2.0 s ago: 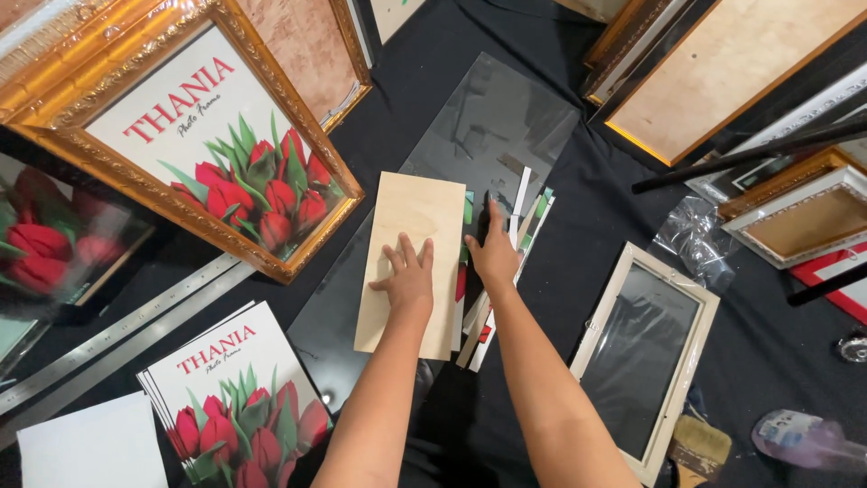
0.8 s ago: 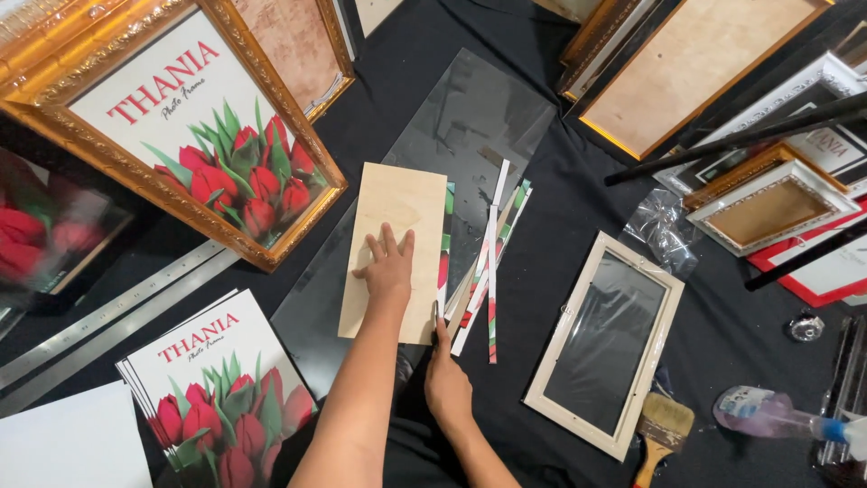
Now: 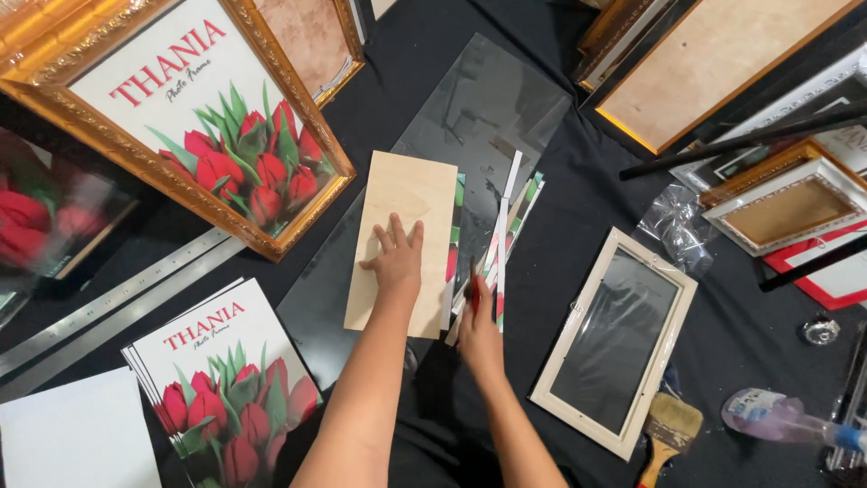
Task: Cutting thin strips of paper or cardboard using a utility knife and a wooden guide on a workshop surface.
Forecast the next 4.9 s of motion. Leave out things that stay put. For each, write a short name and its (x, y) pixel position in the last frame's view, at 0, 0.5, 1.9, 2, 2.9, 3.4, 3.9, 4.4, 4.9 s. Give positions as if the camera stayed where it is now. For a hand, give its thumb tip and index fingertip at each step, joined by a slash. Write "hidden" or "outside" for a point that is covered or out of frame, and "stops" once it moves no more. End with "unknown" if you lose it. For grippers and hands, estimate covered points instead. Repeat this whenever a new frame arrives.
red utility knife: (474, 287) (459, 188) (442, 336) (440, 344) (467, 189) (452, 239) (476, 291) (478, 194) (473, 192)
right hand: (465, 307)/(475, 275) (459, 200)/(466, 181) (442, 370)/(449, 337) (442, 375)/(448, 344) (468, 210)/(474, 186) (446, 259)/(450, 233) (461, 312)/(475, 277) (473, 219)/(490, 183) (475, 216)/(484, 182)

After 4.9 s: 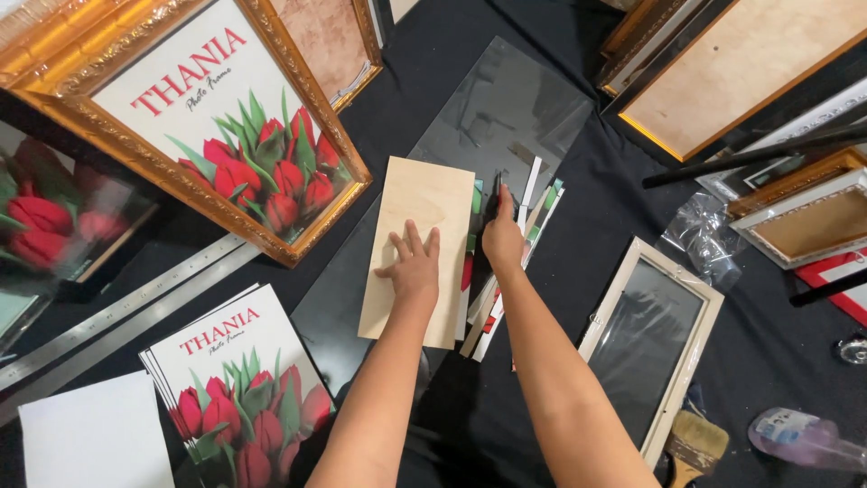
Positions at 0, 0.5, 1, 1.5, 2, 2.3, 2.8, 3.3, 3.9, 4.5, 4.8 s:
red utility knife: (493, 198) (471, 220) (487, 284) (477, 197) (461, 301) (465, 358) (500, 208) (492, 199) (500, 178) (472, 197) (470, 225)
right hand: (495, 223)/(505, 188) (471, 240)/(473, 211) (476, 304)/(484, 273) (476, 211)/(483, 188) (462, 325)/(464, 293) (470, 389)/(470, 349) (475, 231)/(510, 197) (484, 221)/(502, 190) (474, 201)/(504, 168) (469, 221)/(477, 189) (468, 252)/(475, 218)

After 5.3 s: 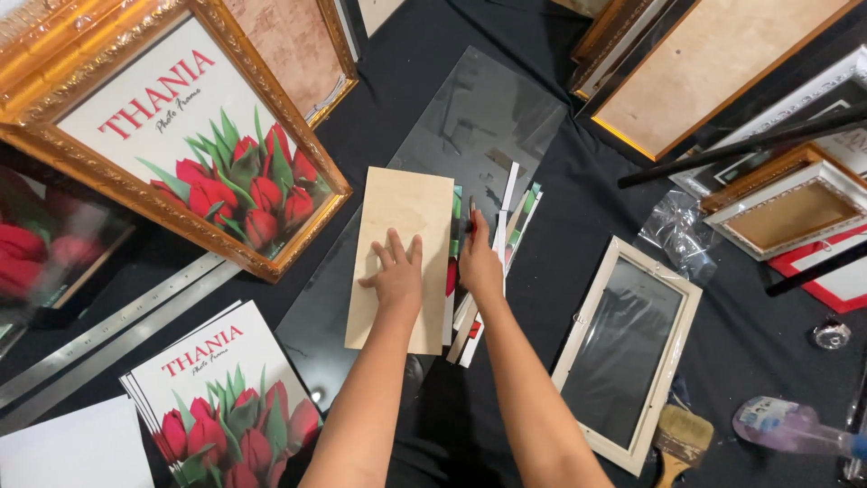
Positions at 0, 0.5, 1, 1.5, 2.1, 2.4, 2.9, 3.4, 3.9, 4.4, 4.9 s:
red utility knife: (470, 220) (452, 236) (456, 199) (482, 200) (475, 188) (469, 193) (452, 204) (470, 197) (478, 226) (470, 288) (465, 286)
left hand: (401, 290)/(417, 241) (402, 293)/(416, 242) (403, 294)/(416, 242) (401, 290)/(417, 240) (399, 290)/(417, 240) (399, 292)/(417, 241) (402, 293)/(417, 240) (402, 292)/(417, 241) (401, 289)/(418, 240) (401, 288)/(418, 240) (429, 345)/(431, 293)
right hand: (466, 240)/(474, 211) (452, 255)/(452, 226) (458, 214)/(460, 189) (470, 230)/(484, 198) (458, 211)/(481, 178) (461, 216)/(476, 179) (452, 225)/(457, 195) (468, 219)/(477, 190) (460, 242)/(484, 212) (444, 307)/(477, 269) (444, 310)/(474, 270)

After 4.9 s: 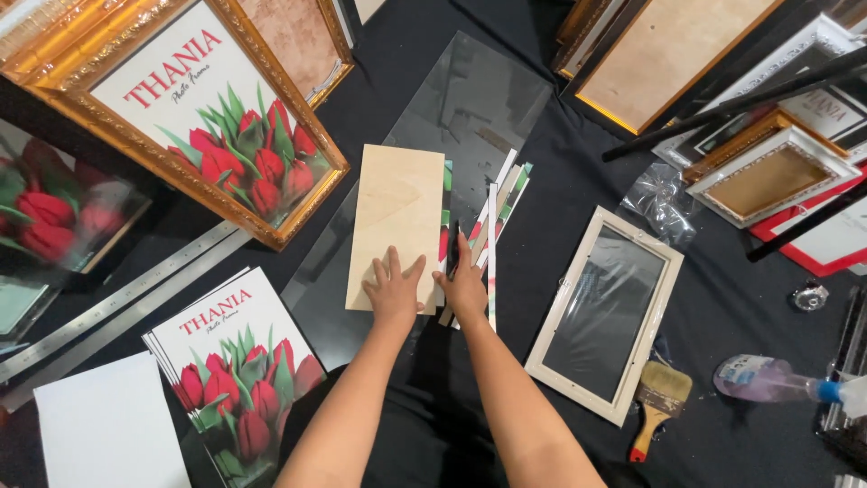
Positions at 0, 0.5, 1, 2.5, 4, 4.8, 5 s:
red utility knife: (454, 251) (447, 280) (437, 301) (448, 269) (449, 294) (440, 335) (449, 333)
left hand: (421, 306)/(423, 259) (407, 310)/(423, 261) (412, 310)/(424, 261) (404, 310)/(423, 262) stops
right hand: (435, 273)/(462, 236) (444, 298)/(449, 264) (439, 330)/(443, 289) (445, 292)/(452, 259) (444, 311)/(449, 278) (440, 359)/(444, 326) (444, 353)/(447, 329)

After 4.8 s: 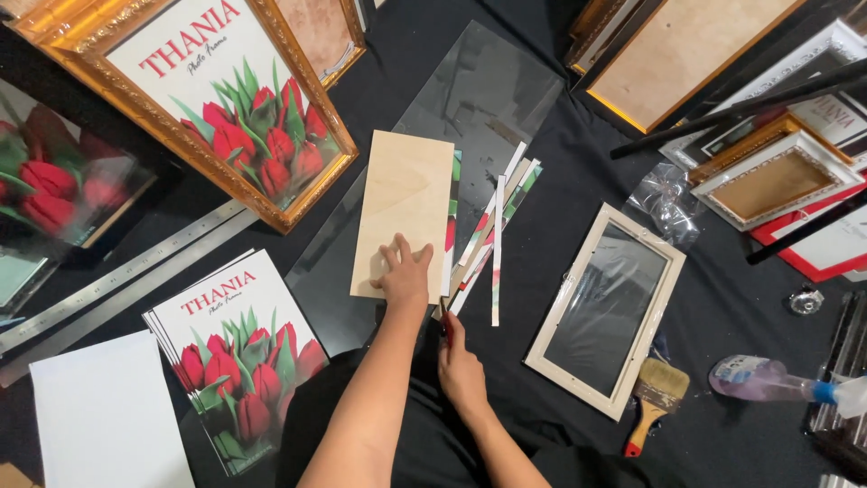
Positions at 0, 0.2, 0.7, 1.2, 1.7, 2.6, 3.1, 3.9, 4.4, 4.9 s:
red utility knife: (444, 323) (453, 321) (464, 236) (478, 237) (446, 280) (445, 279) (442, 316) (444, 322) (473, 246) (474, 247)
right hand: (443, 346)/(448, 314) (448, 340)/(450, 317) (446, 255)/(475, 241) (468, 256)/(481, 243) (443, 300)/(451, 268) (441, 299)/(449, 266) (441, 343)/(449, 308) (444, 349)/(451, 317) (447, 263)/(478, 237) (462, 260)/(478, 238)

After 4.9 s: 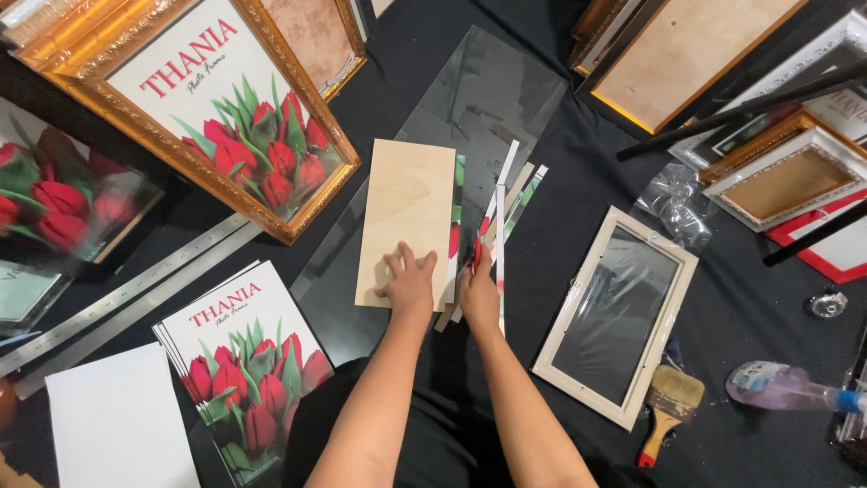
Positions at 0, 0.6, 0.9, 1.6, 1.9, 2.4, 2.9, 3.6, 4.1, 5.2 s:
red utility knife: (477, 255) (448, 292) (448, 339) (481, 258) (455, 237) (468, 271) (456, 181) (497, 266) (501, 283) (501, 283)
light plywood board: (406, 224) (406, 224) (406, 224) (406, 224) (406, 224) (406, 224) (406, 224) (406, 224) (404, 225) (424, 228)
tulip print sheet: (455, 229) (455, 229) (455, 229) hidden hidden hidden hidden hidden hidden (530, 218)
left hand: (410, 302)/(432, 257) (411, 304)/(433, 257) (408, 307)/(429, 256) (411, 303)/(432, 257) (410, 305)/(432, 256) (410, 304)/(431, 254) (408, 305)/(426, 247) (429, 303)/(418, 257) (384, 271)/(349, 251) (456, 314)/(445, 267)
right hand: (465, 269)/(481, 245) (445, 318)/(451, 283) (447, 363)/(455, 330) (469, 277)/(485, 251) (450, 254)/(463, 228) (460, 287)/(469, 268) (457, 195)/(462, 178) (484, 291)/(500, 265) (439, 278)/(447, 269) (543, 285)/(547, 273)

